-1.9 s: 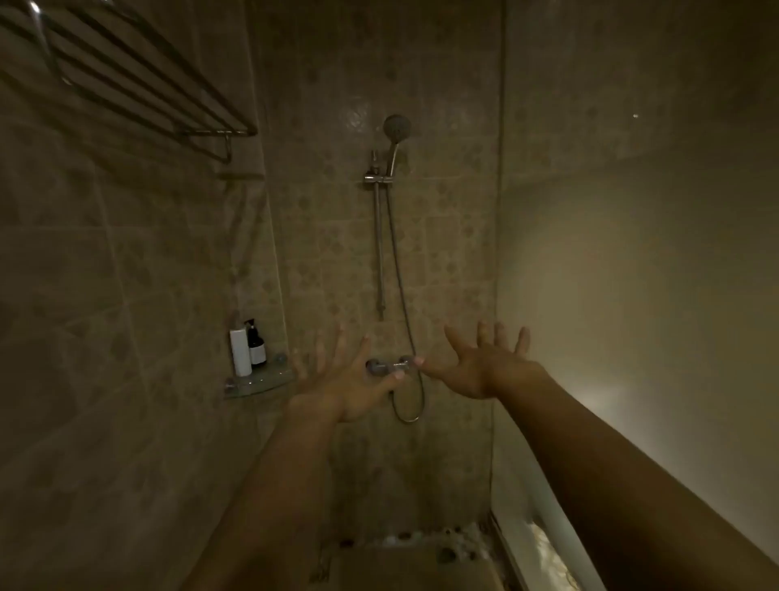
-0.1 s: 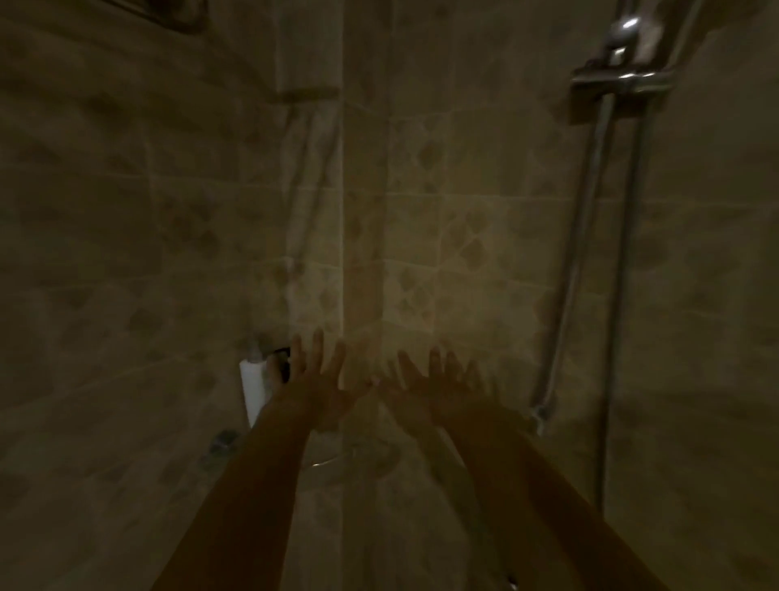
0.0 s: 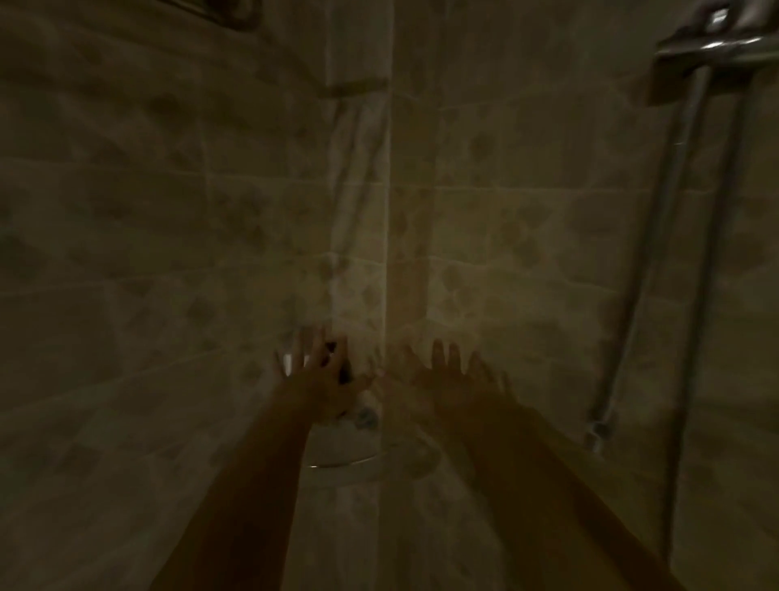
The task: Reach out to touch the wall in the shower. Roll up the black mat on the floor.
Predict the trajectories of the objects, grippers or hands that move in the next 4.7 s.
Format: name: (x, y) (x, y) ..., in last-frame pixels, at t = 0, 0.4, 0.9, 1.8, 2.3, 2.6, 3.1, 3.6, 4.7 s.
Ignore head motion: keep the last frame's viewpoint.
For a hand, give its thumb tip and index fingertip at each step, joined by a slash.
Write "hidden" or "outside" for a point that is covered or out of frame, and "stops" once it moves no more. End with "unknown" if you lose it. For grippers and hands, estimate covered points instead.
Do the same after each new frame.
left hand: (378, 377)/(347, 333) (198, 386)/(136, 352) outside unknown
right hand: (389, 374)/(414, 348) (183, 384)/(211, 351) outside unknown

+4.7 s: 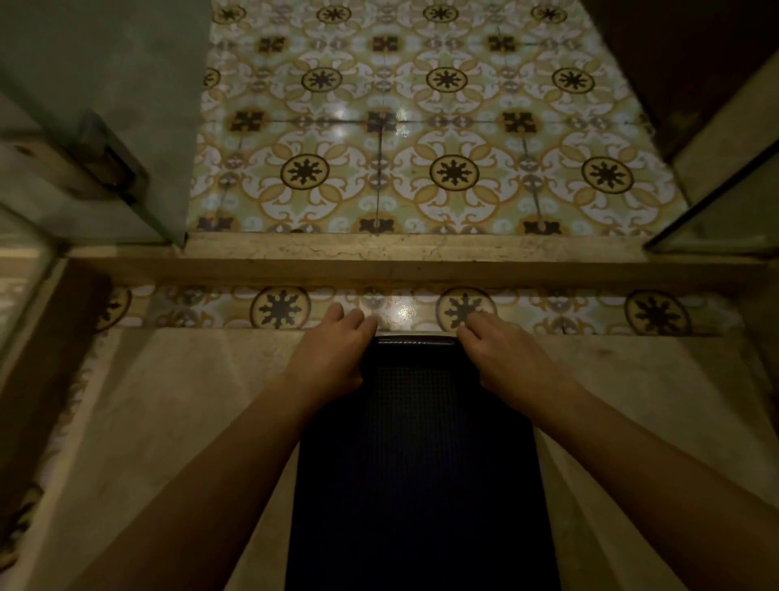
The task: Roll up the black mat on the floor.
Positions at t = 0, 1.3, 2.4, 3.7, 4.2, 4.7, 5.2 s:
black mat: (420, 469) (424, 524) (426, 542) (425, 564) (426, 568) (425, 568) (426, 542)
left hand: (360, 359)/(372, 325) (354, 395)/(366, 366) (358, 417)/(368, 388) (351, 437)/(355, 422) (352, 453)/(358, 439) (349, 464)/(359, 438) (350, 443)/(362, 418)
right hand: (490, 361)/(474, 346) (499, 399)/(477, 368) (500, 408)/(488, 387) (504, 451)/(495, 418) (508, 465)/(495, 431) (509, 478)/(497, 438) (506, 450)/(495, 420)

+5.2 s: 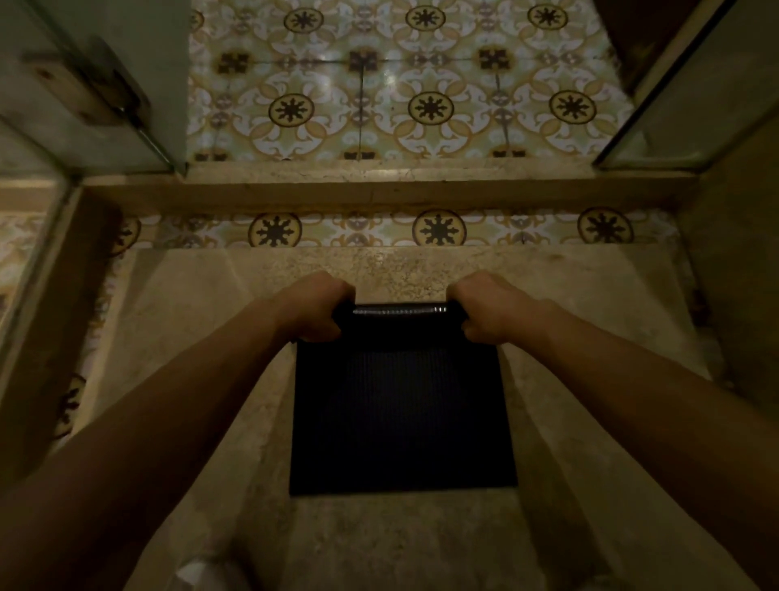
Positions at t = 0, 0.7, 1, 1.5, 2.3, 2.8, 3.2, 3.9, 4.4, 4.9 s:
black mat: (402, 396) (403, 373) (403, 375) (406, 375) (403, 359) (404, 363) (404, 368) (409, 344) (408, 352) (407, 324)
left hand: (339, 325)/(348, 309) (345, 318)/(353, 301) (344, 326)/(351, 301) (347, 331)/(353, 300) (343, 330)/(347, 302) (348, 345)/(353, 309) (349, 350)/(365, 317) (348, 336)/(362, 300) (351, 356)/(361, 318) (347, 317)/(357, 293)
right hand: (465, 326)/(458, 306) (472, 323)/(464, 296) (473, 336)/(462, 308) (473, 337)/(462, 310) (476, 336)/(465, 305) (470, 347)/(462, 309) (467, 351)/(463, 318) (477, 327)/(466, 297) (475, 346)/(462, 317) (476, 323)/(468, 299)

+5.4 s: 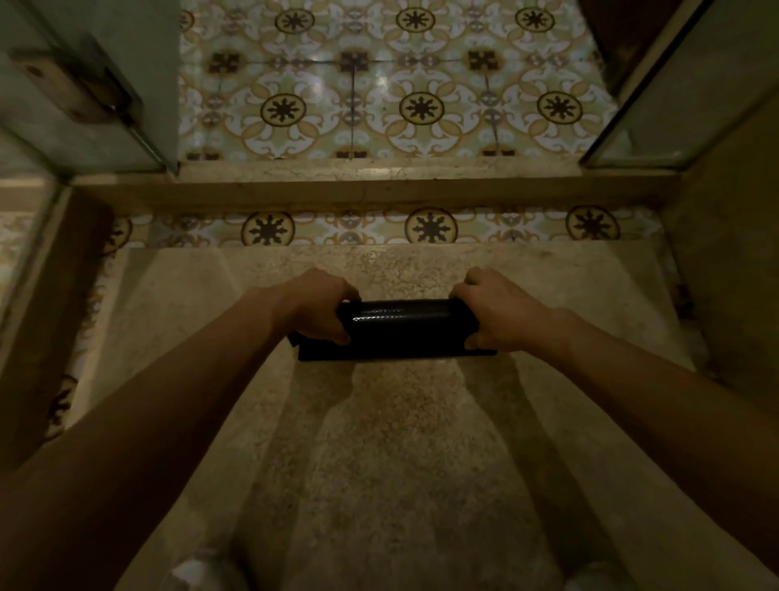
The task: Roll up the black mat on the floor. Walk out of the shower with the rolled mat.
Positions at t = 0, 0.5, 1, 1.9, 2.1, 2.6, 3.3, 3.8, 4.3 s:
black mat: (400, 327) (403, 347) (403, 372) hidden hidden hidden hidden hidden hidden
left hand: (344, 338)/(359, 303) (346, 376)/(347, 323) (351, 397)/(349, 349) unknown
right hand: (466, 344)/(456, 302) (467, 366)/(463, 320) (463, 389)/(459, 357) unknown

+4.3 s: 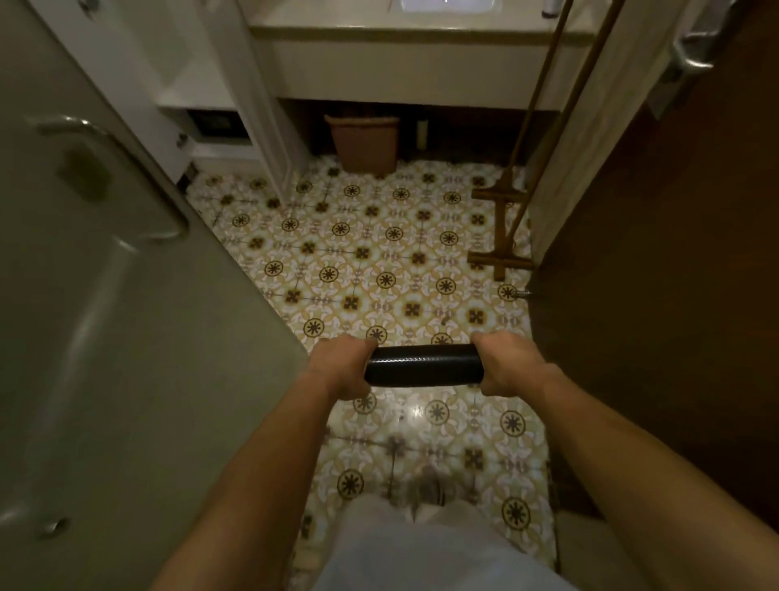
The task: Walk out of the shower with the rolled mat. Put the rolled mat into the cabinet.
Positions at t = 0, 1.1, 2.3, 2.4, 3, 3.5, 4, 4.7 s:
black mat: (424, 366) (350, 182) (271, 89) (258, 87) (173, 75) (122, 57) (86, 9) outside
left hand: (366, 388)/(372, 357) (308, 196)/(314, 179) (247, 110)/(243, 98) (236, 109)/(232, 97) (147, 94)/(143, 84) (96, 75)/(95, 68) (42, 6)/outside outside
right hand: (479, 385)/(473, 351) (393, 191)/(392, 174) (305, 83)/(297, 77) (292, 80)/(284, 75) (207, 68)/(199, 65) (161, 53)/(154, 47) (132, 25)/(132, 20) outside

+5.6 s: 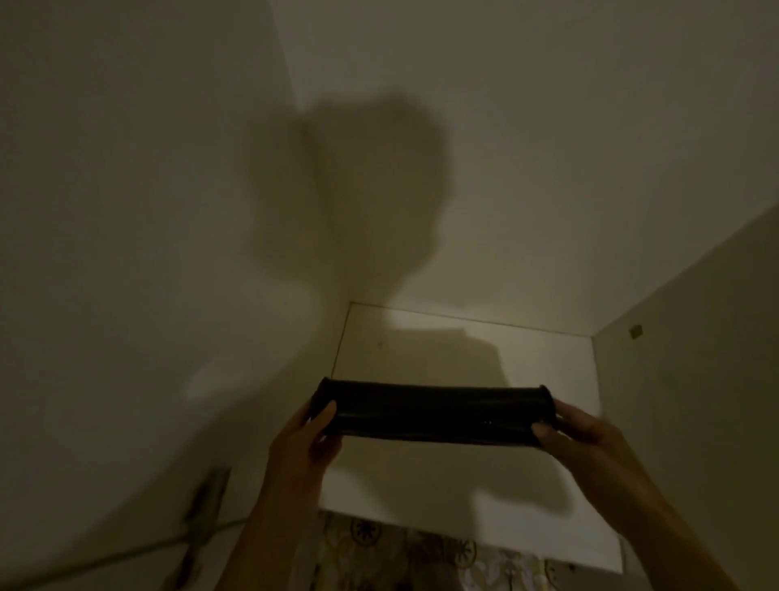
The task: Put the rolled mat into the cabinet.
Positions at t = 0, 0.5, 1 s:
black mat: (435, 413) (410, 314) (404, 305)
left hand: (333, 409)/(331, 394) (359, 306)/(355, 308) (364, 300)/(360, 307)
right hand: (536, 432)/(533, 398) (456, 322)/(457, 311) (446, 311)/(452, 309)

